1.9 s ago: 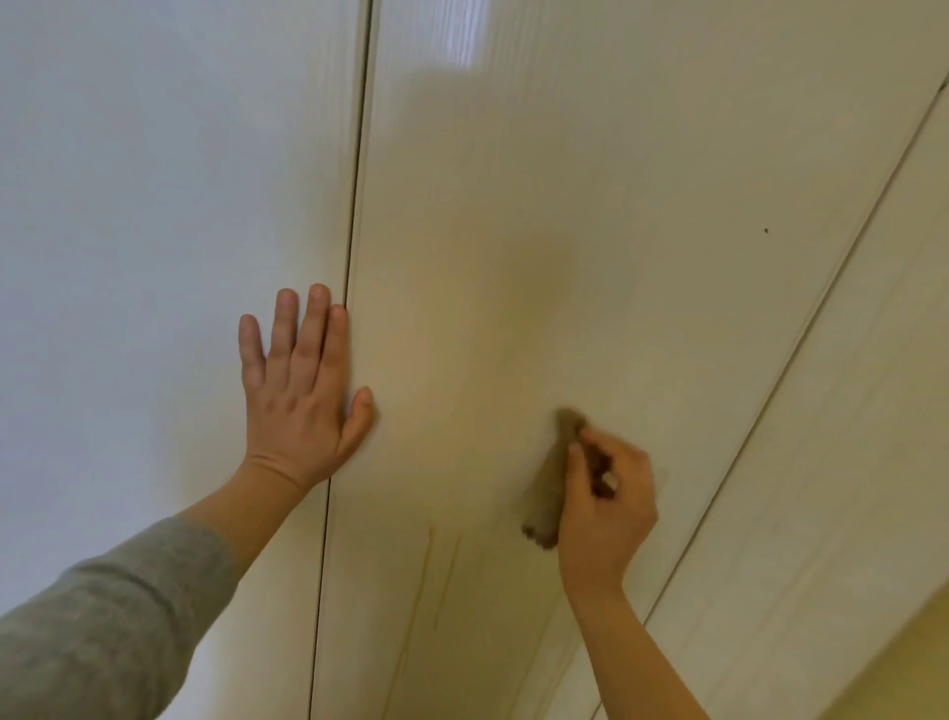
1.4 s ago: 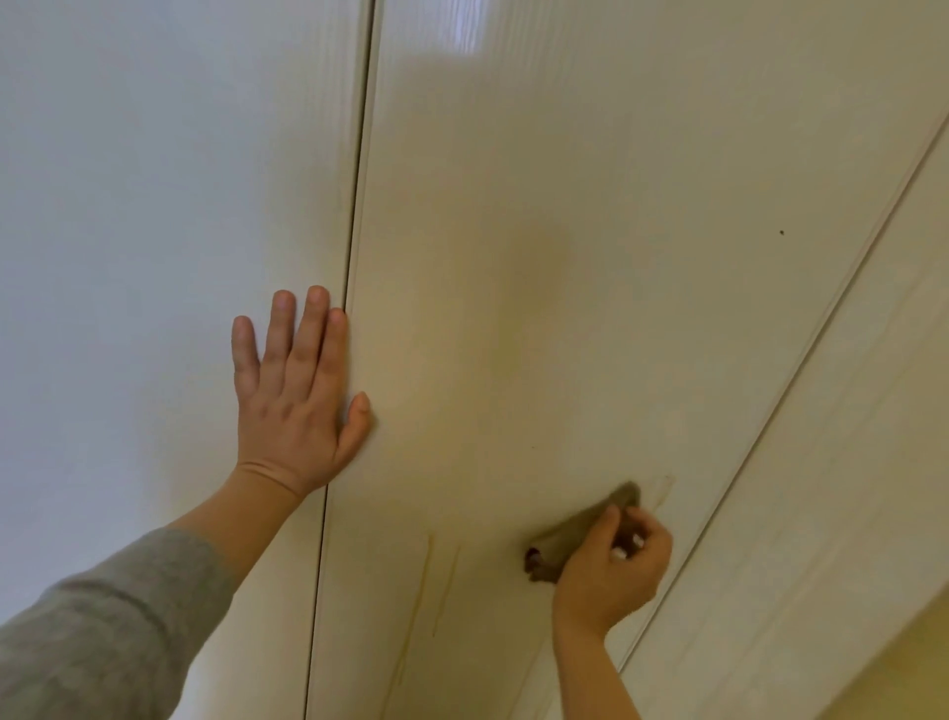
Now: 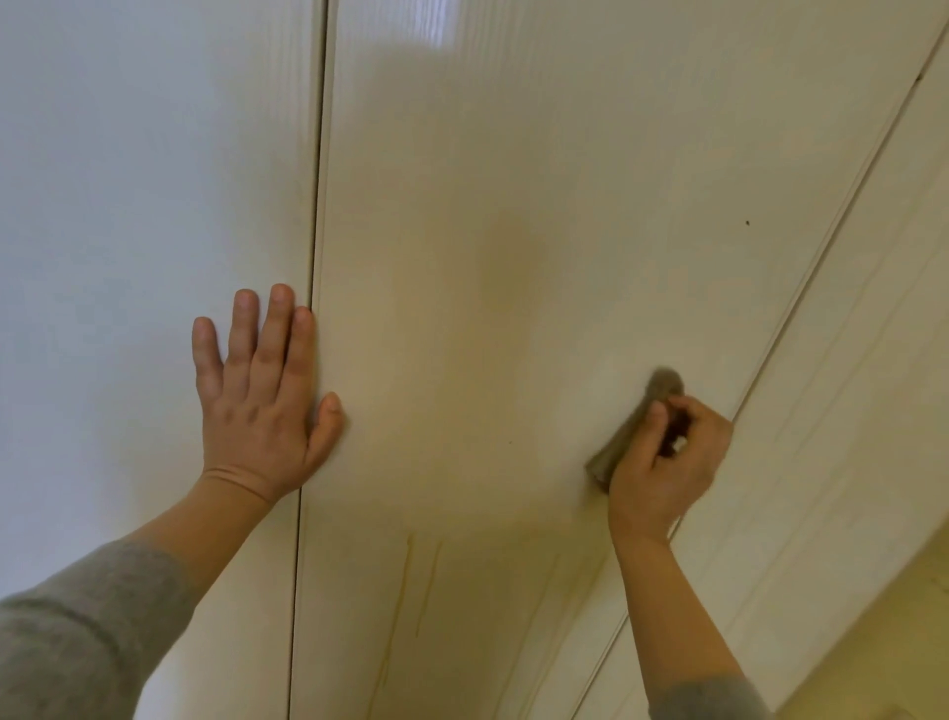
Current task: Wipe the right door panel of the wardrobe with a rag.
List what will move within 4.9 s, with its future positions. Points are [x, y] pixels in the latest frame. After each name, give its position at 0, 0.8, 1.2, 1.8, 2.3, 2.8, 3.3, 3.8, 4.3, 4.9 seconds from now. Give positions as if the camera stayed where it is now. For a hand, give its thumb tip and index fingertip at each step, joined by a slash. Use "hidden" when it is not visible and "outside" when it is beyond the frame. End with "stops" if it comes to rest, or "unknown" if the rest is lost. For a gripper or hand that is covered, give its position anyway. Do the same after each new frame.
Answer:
brown rag: [635, 429] [574, 540] [476, 565] [421, 543] [347, 455] [348, 591] [388, 605] [455, 522] [491, 497] [524, 504]
left hand: [330, 379]/[298, 296] [323, 390]/[292, 306] [291, 520]/[265, 448] [292, 545]/[259, 487] [266, 555]/[236, 508] [260, 561]/[207, 512] [288, 558]/[232, 511] stops
right hand: [663, 410]/[669, 404] [605, 509]/[606, 502] [502, 531]/[501, 522] [429, 525]/[427, 515] [369, 463]/[363, 459] [368, 570]/[353, 560] [398, 611]/[384, 608] [466, 536]/[460, 529] [507, 480]/[512, 471] [546, 486]/[553, 477]

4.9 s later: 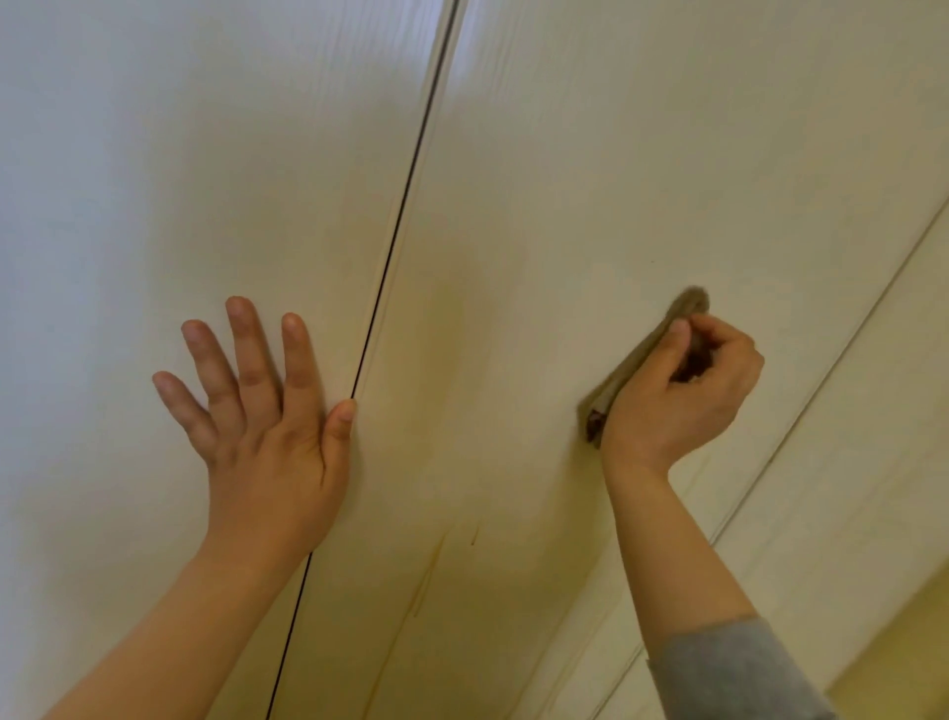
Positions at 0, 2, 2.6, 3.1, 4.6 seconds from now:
brown rag: [644, 361] [627, 580] [541, 482] [428, 425] [471, 446]
left hand: [340, 389]/[278, 303] [343, 390]/[283, 304] [284, 446]/[237, 358] [301, 441]/[216, 354] [300, 438]/[213, 354]
right hand: [685, 328]/[687, 325] [692, 566]/[693, 571] [563, 466]/[566, 439] [447, 454]/[441, 429] [499, 467]/[483, 452]

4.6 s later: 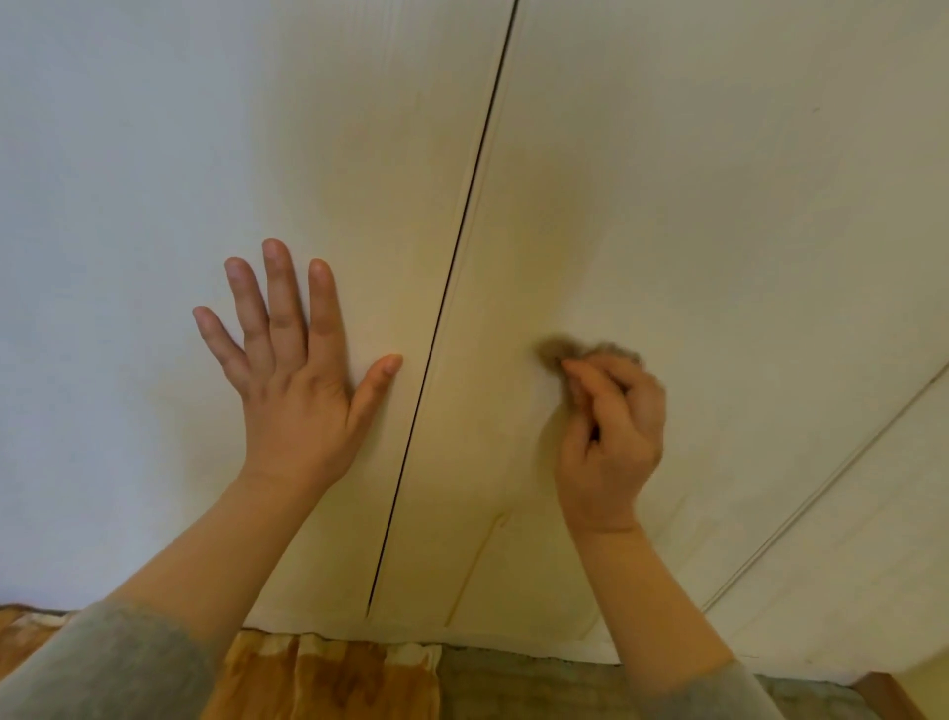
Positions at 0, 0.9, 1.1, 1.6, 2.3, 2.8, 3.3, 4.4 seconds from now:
brown rag: [566, 355] [502, 520] [625, 393] [582, 484] [647, 433] [649, 539] [653, 533] [625, 540]
left hand: [393, 338]/[308, 249] [460, 360]/[380, 262] [459, 358]/[377, 264] [486, 388]/[374, 268] [488, 392]/[375, 269] [487, 389]/[371, 270] [486, 389]/[373, 270] [594, 549]/[623, 514]
right hand: [598, 376]/[579, 361] [519, 528]/[506, 517] [653, 406]/[640, 385] [606, 476]/[591, 465] [680, 409]/[690, 404] [698, 523]/[703, 523] [703, 522]/[710, 520] [685, 533]/[675, 511]

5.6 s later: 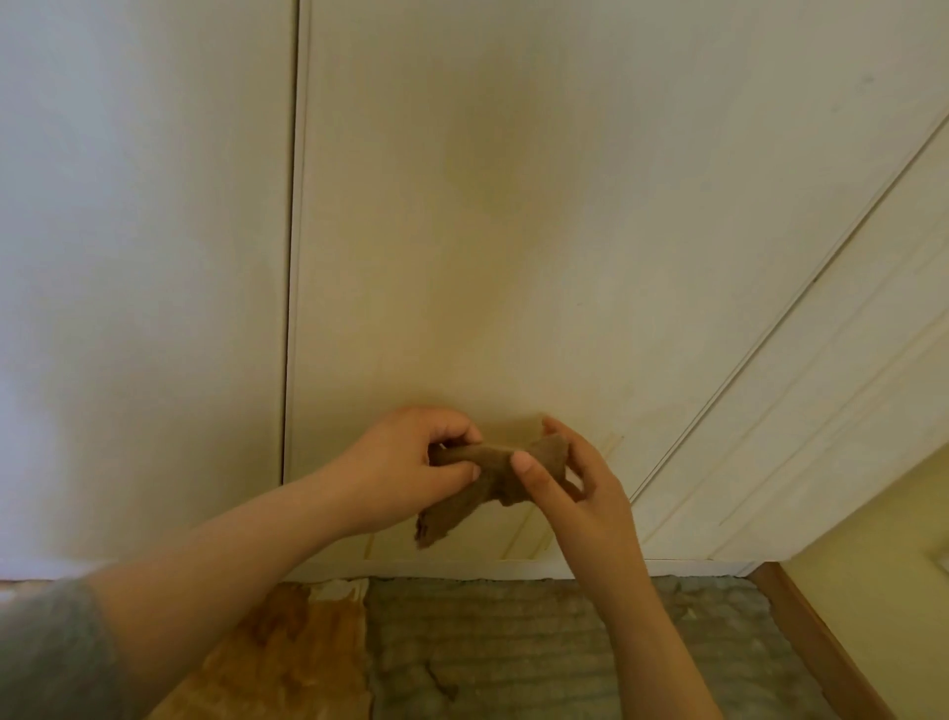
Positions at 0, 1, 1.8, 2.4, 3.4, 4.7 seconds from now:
brown rag: [494, 477] [618, 461] [631, 457] [636, 477] [310, 513] [378, 523]
left hand: [479, 466]/[485, 471] [455, 363]/[464, 354] [414, 369]/[378, 258] [412, 367]/[381, 259] [270, 350]/[257, 271] [261, 350]/[253, 268]
right hand: [512, 457]/[532, 419] [650, 456]/[654, 435] [659, 450]/[667, 451] [652, 477]/[663, 483] [311, 534]/[298, 515] [376, 531]/[368, 523]

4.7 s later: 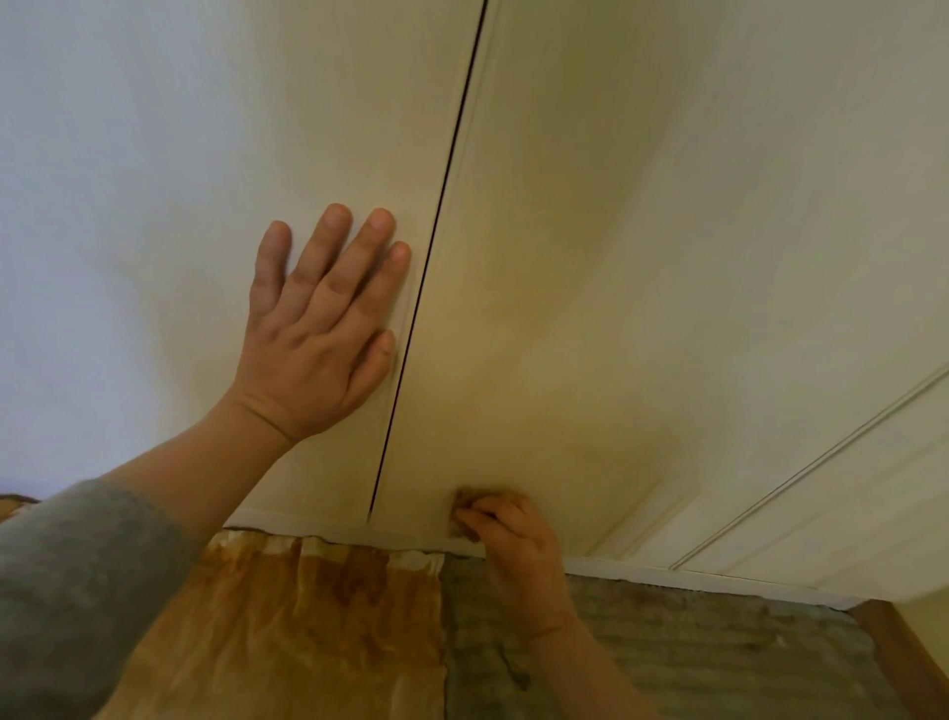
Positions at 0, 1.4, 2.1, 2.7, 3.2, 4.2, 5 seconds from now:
brown rag: [473, 506] [600, 494] [662, 463] [678, 526] [678, 548] [532, 522] [415, 526]
left hand: [387, 318]/[395, 230] [451, 338]/[399, 233] [452, 337]/[398, 230] [452, 338]/[398, 232] [451, 338]/[399, 232] [420, 363]/[399, 257] [383, 371]/[375, 283]
right hand: [472, 515]/[462, 505] [606, 497]/[600, 473] [667, 456]/[688, 460] [698, 520]/[702, 530] [701, 546]/[706, 554] [535, 517]/[539, 506] [425, 539]/[425, 515]

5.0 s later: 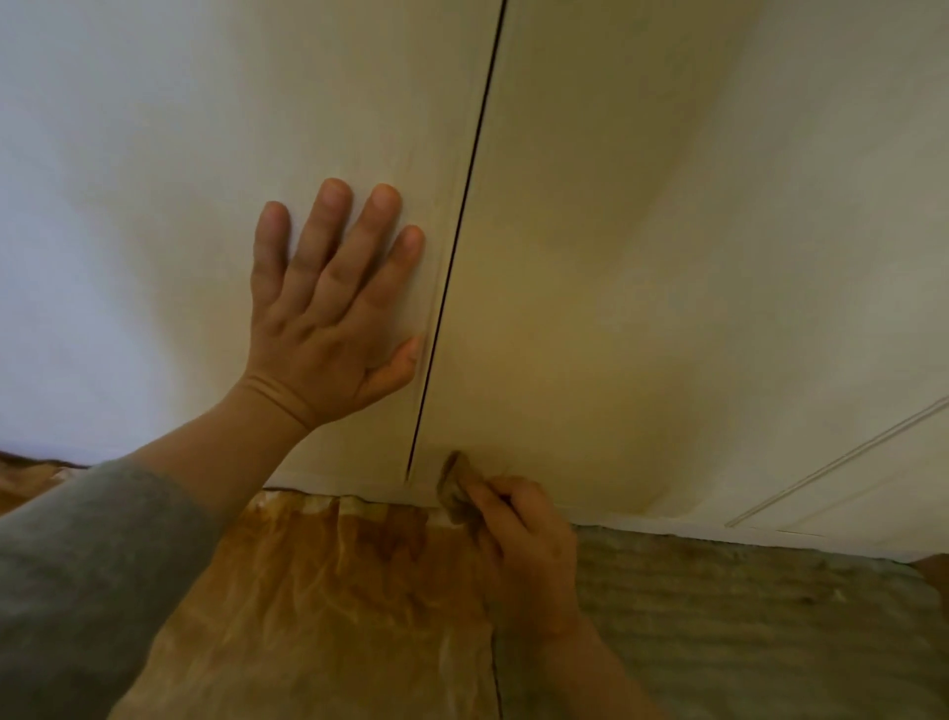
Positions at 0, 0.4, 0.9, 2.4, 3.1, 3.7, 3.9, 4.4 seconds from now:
brown rag: [460, 487] [469, 513] [493, 491] [614, 478] [656, 473] [691, 480] [651, 539] [682, 538]
left hand: [418, 317]/[405, 207] [420, 318]/[407, 206] [416, 314]/[405, 206] [460, 307]/[394, 207] [467, 310]/[396, 208] [464, 315]/[402, 211] stops
right hand: [471, 500]/[469, 475] [457, 535]/[451, 515] [497, 496]/[490, 481] [618, 473]/[635, 464] [656, 480]/[674, 469] [688, 499]/[709, 475] [649, 549]/[662, 534] [678, 548]/[699, 533]

